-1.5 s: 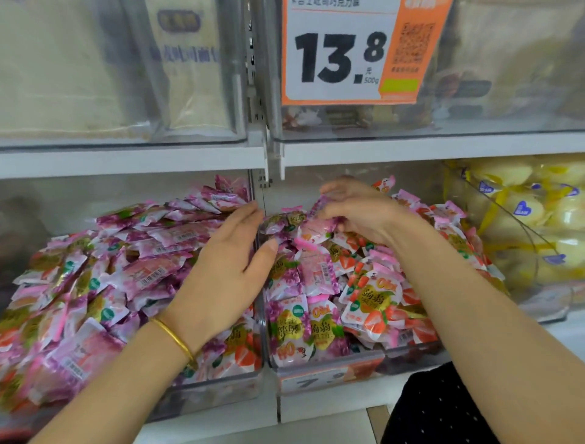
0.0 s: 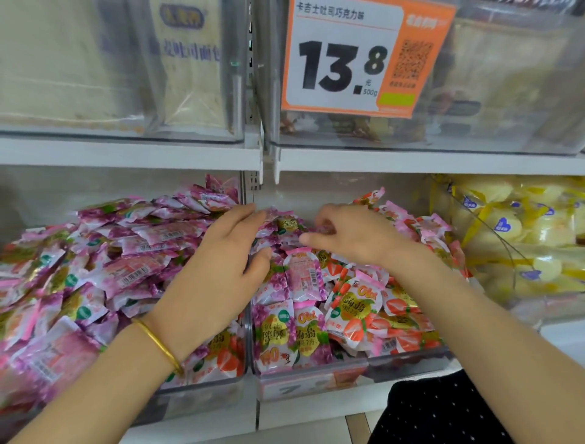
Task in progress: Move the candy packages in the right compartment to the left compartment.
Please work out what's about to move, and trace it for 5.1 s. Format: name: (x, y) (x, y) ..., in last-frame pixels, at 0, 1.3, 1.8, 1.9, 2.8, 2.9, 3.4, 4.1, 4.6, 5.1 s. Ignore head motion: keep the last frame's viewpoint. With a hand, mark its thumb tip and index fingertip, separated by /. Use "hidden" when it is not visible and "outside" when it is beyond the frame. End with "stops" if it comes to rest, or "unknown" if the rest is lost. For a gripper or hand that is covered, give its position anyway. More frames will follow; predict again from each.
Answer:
bunch of red-and-white candy packets: hidden hidden hidden hidden (338, 245) (340, 240) (365, 203) (329, 239) (334, 241) (344, 237)
left hand: (269, 241)/(267, 197) (300, 276)/(326, 267) (279, 282)/(299, 282) (278, 282)/(297, 283) (278, 282)/(297, 287) (281, 283)/(296, 288) (319, 248)/(326, 216) (334, 222)/(317, 212) (330, 214)/(343, 226) (321, 211)/(334, 220)
right hand: (296, 237)/(323, 236) (337, 259)/(347, 239) (324, 269)/(301, 241) (311, 276)/(301, 250) (339, 264)/(345, 253) (348, 257)/(351, 244) (361, 212)/(361, 200) (335, 260)/(337, 230) (376, 196)/(356, 207) (351, 220)/(338, 220)

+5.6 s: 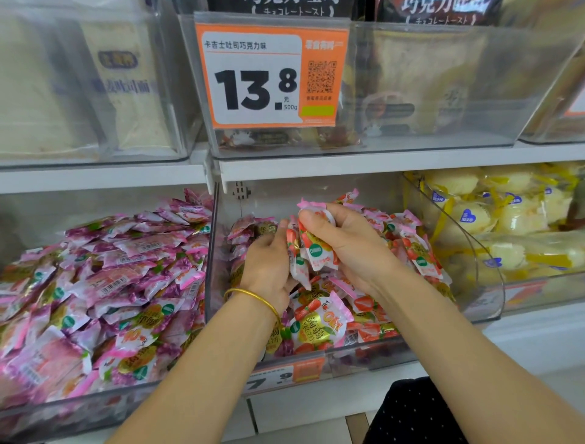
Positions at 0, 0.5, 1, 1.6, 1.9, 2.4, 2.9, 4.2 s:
bunch of red-and-white candy packets: (311, 243) (308, 242) (272, 234) (267, 237) (280, 235) (260, 235) (262, 233) (172, 268)
handful of red-and-white candy packets: hidden hidden (319, 314) (319, 314) (319, 314) (319, 314) (314, 311) (252, 279)
left hand: (286, 220)/(299, 233) (310, 234)/(323, 227) (286, 234)/(283, 226) (285, 243)/(274, 227) (297, 232)/(294, 221) (279, 242)/(260, 228) (280, 240)/(267, 225) (193, 276)/(197, 251)
right hand: (300, 215)/(303, 222) (316, 200)/(312, 203) (353, 226)/(329, 222) (335, 222)/(357, 223) (307, 214)/(306, 233) (312, 328)/(302, 252) (313, 326)/(312, 281) (270, 231)/(259, 261)

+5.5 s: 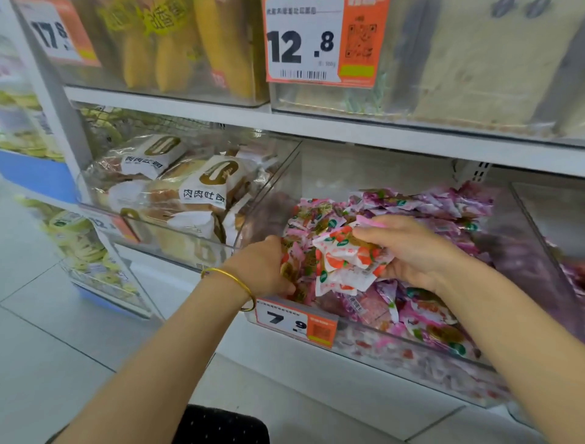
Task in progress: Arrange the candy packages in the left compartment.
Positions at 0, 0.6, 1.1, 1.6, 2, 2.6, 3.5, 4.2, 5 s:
bunch of red-and-white candy packets: (291, 265) hidden hidden (285, 283) hidden hidden hidden hidden hidden
handful of red-and-white candy packets: (349, 258) (355, 231) (306, 226) (298, 227) (282, 265) (304, 265) (299, 216) (307, 270) (304, 280)
left hand: (294, 283)/(278, 248) (306, 276)/(292, 296) (315, 284)/(300, 296) (285, 253)/(290, 242) (254, 226)/(268, 205) (253, 226)/(270, 210) (305, 270)/(306, 269) (275, 268)/(291, 266) (289, 266)/(297, 260)
right hand: (346, 230)/(346, 227) (362, 206)/(364, 209) (312, 206)/(317, 207) (301, 210)/(305, 211) (276, 251)/(276, 255) (302, 247)/(287, 240) (313, 201)/(304, 187) (309, 246)/(298, 243) (294, 260)/(300, 255)

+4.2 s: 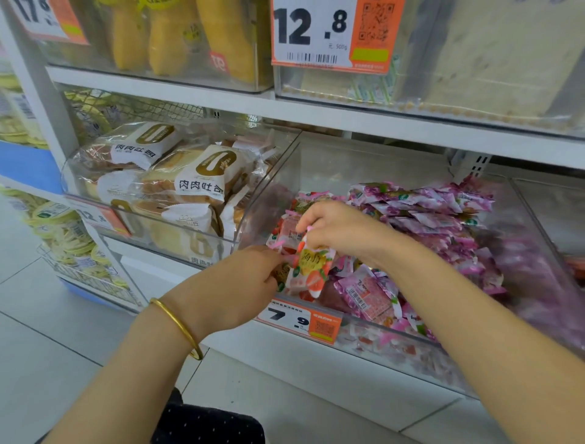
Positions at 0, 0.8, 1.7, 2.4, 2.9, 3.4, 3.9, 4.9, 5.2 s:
handful of red-and-white candy packets: (311, 265) (308, 275) (305, 277) (305, 277) (305, 277) (305, 277) (305, 277) hidden hidden
bunch of purple-and-pink candy packets: hidden hidden (333, 252) (333, 252) (333, 252) (333, 252) (326, 244) (357, 200) (335, 214)
red-and-pink candy packet: (288, 231) (288, 231) hidden hidden (326, 207) hidden hidden hidden hidden
left hand: (276, 263)/(293, 261) (292, 262)/(299, 255) (297, 251)/(299, 246) (309, 254)/(307, 232) (311, 259)/(298, 262) (308, 240)/(307, 241) (304, 260)/(302, 246) (335, 200)/(332, 200) (320, 190)/(344, 193)
right hand: (311, 241)/(299, 237) (295, 255)/(302, 250) (297, 205)/(299, 197) (307, 218)/(298, 195) (337, 174)/(328, 170) (303, 201)/(297, 192) (314, 259)/(318, 224) (341, 191)/(348, 179) (322, 195)/(321, 194)

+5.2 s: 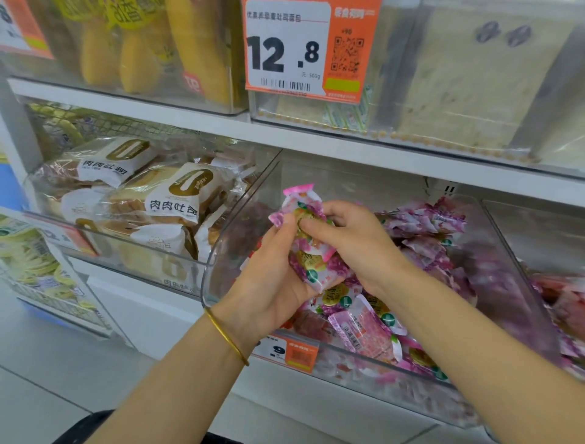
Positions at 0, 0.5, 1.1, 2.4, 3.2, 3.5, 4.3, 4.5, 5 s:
bunch of purple-and-pink candy packets: (311, 240) (276, 246) (281, 252) (284, 257) (280, 258) (285, 256) (286, 258) (295, 262) (463, 279)
purple-and-pink candy packet: hidden hidden hidden hidden hidden hidden (331, 223) (341, 229) (452, 302)
left hand: (297, 213)/(322, 215) (269, 228)/(288, 230) (270, 236)/(285, 237) (282, 246)/(293, 239) (283, 247)/(295, 242) (284, 245)/(296, 240) (283, 246)/(295, 243) (293, 249)/(307, 245) (453, 275)/(438, 244)
right hand: (300, 218)/(299, 216) (317, 210)/(302, 194) (333, 204)/(335, 210) (304, 233)/(306, 215) (293, 236)/(293, 210) (288, 227)/(293, 215) (330, 217)/(323, 202) (339, 229)/(329, 220) (456, 284)/(453, 265)

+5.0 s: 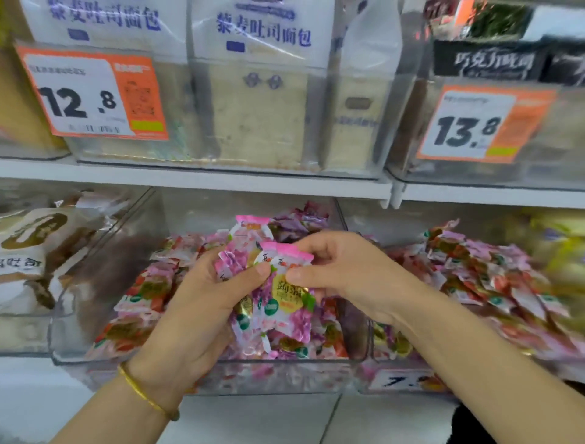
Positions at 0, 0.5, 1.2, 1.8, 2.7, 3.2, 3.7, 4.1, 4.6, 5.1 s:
bunch of purple-and-pink candy packets: (249, 275) (315, 249) (332, 262) (336, 266) (327, 262) (330, 261) (338, 258) (370, 255) (371, 316) (374, 334)
purple-and-pink candy packet: (288, 291) (427, 254) (391, 284) (390, 285) (389, 287) (389, 287) (389, 287) hidden hidden hidden
small stack of purple candy packets: hidden hidden hidden hidden (428, 252) (376, 241) (378, 243) hidden hidden hidden
left hand: (269, 271)/(270, 246) (323, 230)/(321, 226) (339, 245)/(340, 241) (342, 250)/(341, 240) (339, 233)/(341, 232) (328, 256)/(340, 235) (340, 244)/(351, 234) (372, 234)/(379, 228) (375, 242)/(385, 235) (385, 261)/(399, 252)
right hand: (280, 277)/(279, 261) (433, 242)/(434, 241) (391, 265)/(388, 255) (368, 313)/(372, 291) (423, 230)/(422, 231) (368, 225)/(384, 235) (376, 228)/(380, 223) (416, 248)/(413, 244) (376, 290)/(387, 291) (382, 316)/(385, 292)

